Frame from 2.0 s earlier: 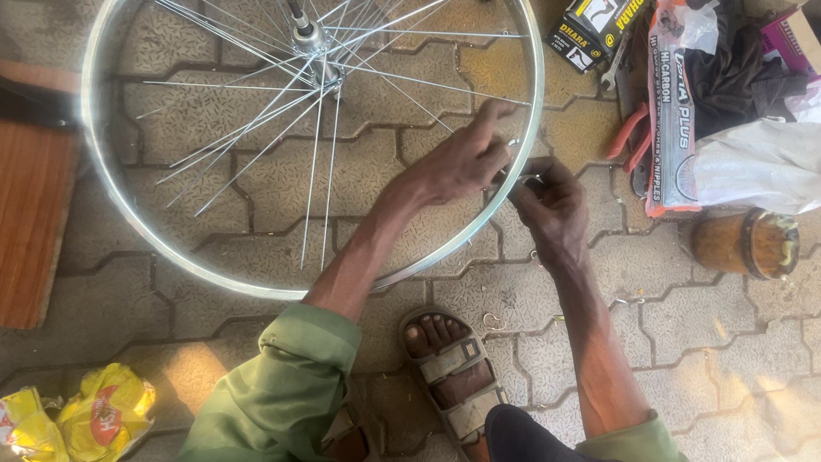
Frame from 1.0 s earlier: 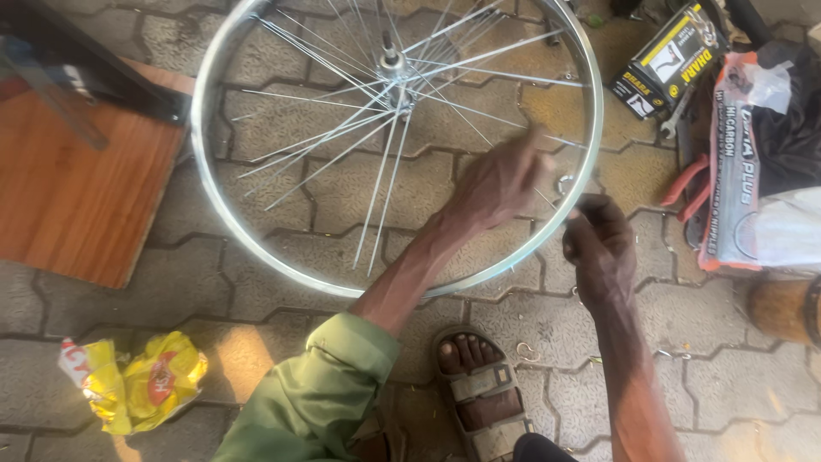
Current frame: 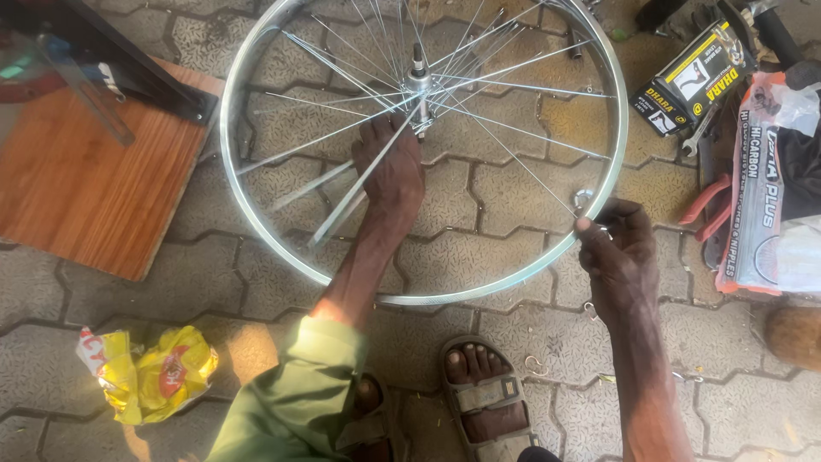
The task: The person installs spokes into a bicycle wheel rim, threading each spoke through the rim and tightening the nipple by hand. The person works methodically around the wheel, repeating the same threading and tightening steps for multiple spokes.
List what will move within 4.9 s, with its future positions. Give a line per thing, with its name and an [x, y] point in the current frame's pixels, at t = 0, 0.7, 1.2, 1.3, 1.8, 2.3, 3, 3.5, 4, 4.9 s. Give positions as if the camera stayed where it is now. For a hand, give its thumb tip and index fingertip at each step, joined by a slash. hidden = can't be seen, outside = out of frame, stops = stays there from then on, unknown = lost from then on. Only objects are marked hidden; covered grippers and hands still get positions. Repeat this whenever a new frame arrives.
silver spoked bicycle wheel: [422, 100] [423, 101] [423, 97] [426, 98] [427, 93] [424, 94] [423, 98] [423, 95] [421, 94] [405, 96]
left hand: [409, 128]/[397, 126] [389, 138]/[377, 133] [414, 163]/[410, 148] [404, 146]/[398, 142] [511, 179]/[496, 191] [402, 72]/[396, 74] [444, 104]/[449, 106] [430, 117]/[436, 128] [486, 152]/[484, 133] [556, 186]/[558, 189]
right hand: [579, 225]/[599, 210] [585, 220]/[607, 202] [586, 207]/[614, 191] [587, 207]/[617, 186] [600, 198]/[631, 173] [581, 212]/[606, 194] [588, 202]/[609, 186] [589, 200]/[610, 180] [592, 199]/[610, 181] [622, 229]/[623, 220]

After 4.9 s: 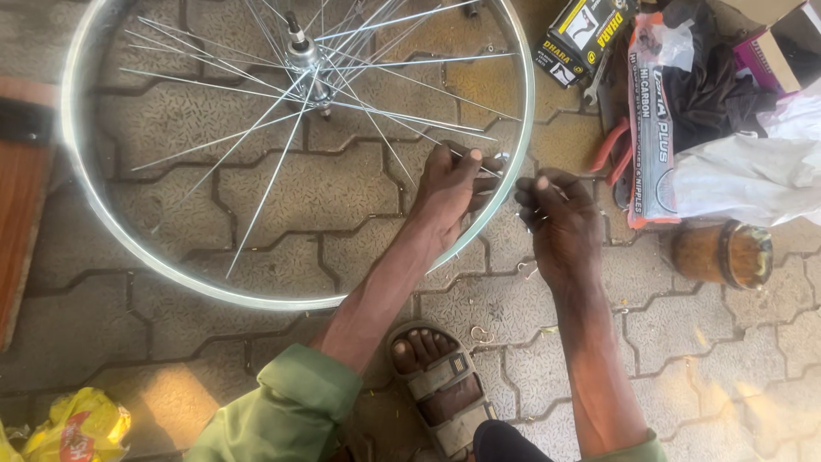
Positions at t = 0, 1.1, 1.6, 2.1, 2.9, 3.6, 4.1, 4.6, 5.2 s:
left hand: [478, 152]/[480, 155] [478, 153]/[475, 158] [478, 159]/[475, 159] [478, 162]/[470, 166] [490, 168]/[498, 150] [490, 173]/[495, 127] [500, 156]/[504, 124] [492, 178]/[500, 134] [489, 177]/[493, 143]
right hand: [544, 185]/[544, 176] [525, 195]/[528, 186] [510, 201]/[521, 195] [507, 197]/[516, 178] [498, 184]/[503, 172] [498, 189]/[506, 173] [497, 189]/[504, 175] stops

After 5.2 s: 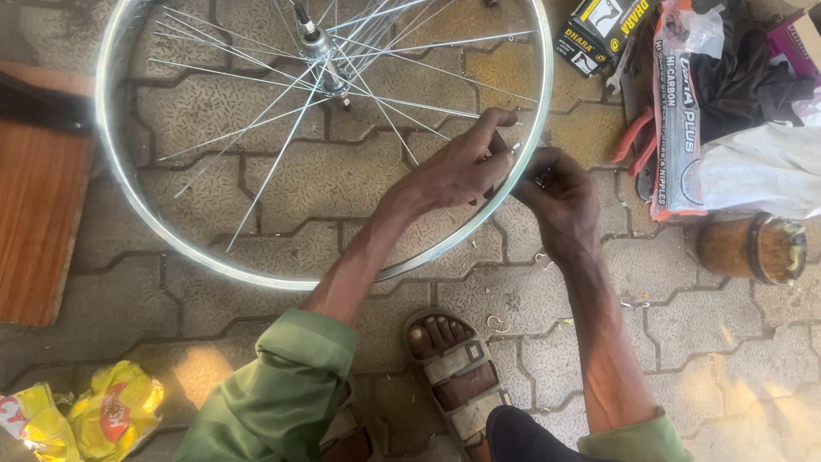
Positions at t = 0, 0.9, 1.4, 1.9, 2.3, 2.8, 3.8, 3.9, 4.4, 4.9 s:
left hand: [507, 167]/[511, 134] [477, 172]/[467, 166] [501, 144]/[490, 145] [509, 142]/[500, 143] [513, 143]/[503, 143] [510, 144]/[501, 143] [509, 139]/[499, 139] [508, 139]/[500, 139] [510, 143]/[501, 142] [514, 137]/[504, 138]
right hand: [515, 182]/[522, 170] [540, 161]/[544, 143] [562, 172]/[552, 162] [557, 170]/[562, 165] [552, 177]/[555, 164] [532, 187]/[541, 181] [531, 187]/[543, 182] [532, 186]/[545, 175] [536, 180]/[549, 172] [538, 172]/[547, 165]

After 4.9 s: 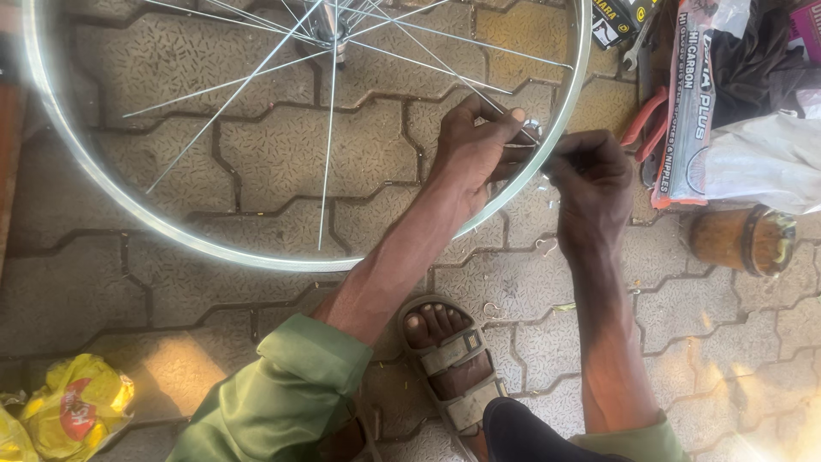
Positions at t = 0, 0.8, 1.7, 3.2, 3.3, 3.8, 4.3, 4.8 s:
silver spoked bicycle wheel: [314, 18] [311, 10] [309, 2] [333, 12] [332, 10] [339, 7] [338, 26] [335, 35]
left hand: [522, 115]/[512, 116] [524, 105]/[506, 110] [524, 121]/[537, 70] [424, 63]/[413, 27] [399, 85]/[372, 36] [405, 72]/[365, 60] [374, 58]/[373, 17] [336, 42]/[307, 15]
right hand: [546, 156]/[557, 150] [538, 146]/[543, 139] [525, 152]/[534, 141] [516, 165]/[525, 154] [534, 155]/[530, 153] [544, 138]/[552, 130] [516, 157]/[522, 152] [524, 152]/[517, 164]

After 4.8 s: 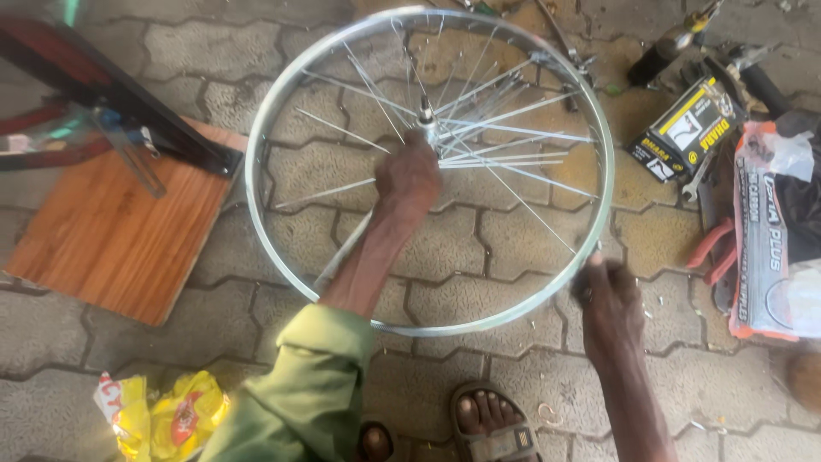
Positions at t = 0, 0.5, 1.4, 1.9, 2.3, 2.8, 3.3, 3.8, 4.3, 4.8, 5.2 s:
silver spoked bicycle wheel: [428, 157] [426, 156] [425, 155] [409, 146] [419, 150] stops
left hand: [428, 161]/[410, 142] [456, 160]/[447, 162] [456, 195]/[473, 175] [521, 258]/[516, 258] [565, 267]/[570, 259] [569, 249]/[564, 241] [572, 247]/[570, 238] [579, 244]/[571, 232] [592, 225]/[592, 207] [576, 245]/[587, 211] [583, 232]/[590, 200]
right hand: [585, 260]/[578, 271] [583, 285]/[577, 268] [583, 270]/[580, 266] [588, 254]/[585, 255] [623, 234]/[620, 240] [602, 264]/[602, 252] [591, 267]/[600, 267] [587, 263]/[590, 260] stops

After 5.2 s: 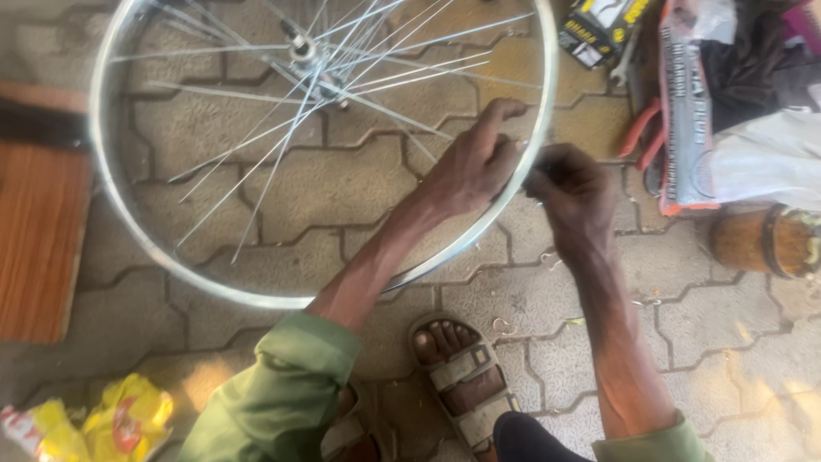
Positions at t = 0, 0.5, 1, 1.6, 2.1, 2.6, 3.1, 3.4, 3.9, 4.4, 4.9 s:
silver spoked bicycle wheel: [322, 74] [315, 75] [315, 72] [319, 74] [320, 75] [320, 73] [318, 73] [317, 72] [320, 69] [329, 67] [338, 66]
left hand: [519, 141]/[522, 105] [508, 166]/[517, 111] [429, 158]/[390, 119] [500, 132]/[506, 148] [492, 136]/[492, 141] [495, 136]/[494, 142] [518, 173]/[528, 120] [518, 173]/[529, 120] [517, 154]/[530, 122] [520, 158]/[532, 122] [513, 123]/[507, 114]
right hand: [526, 172]/[529, 167] [518, 176]/[521, 170] [521, 166]/[523, 162] [560, 161]/[566, 155] [532, 177]/[538, 172] [531, 176]/[545, 161] [525, 181]/[530, 172] [520, 183]/[525, 170] [485, 240]/[487, 242] [483, 244]/[491, 237] [505, 229]/[498, 230]

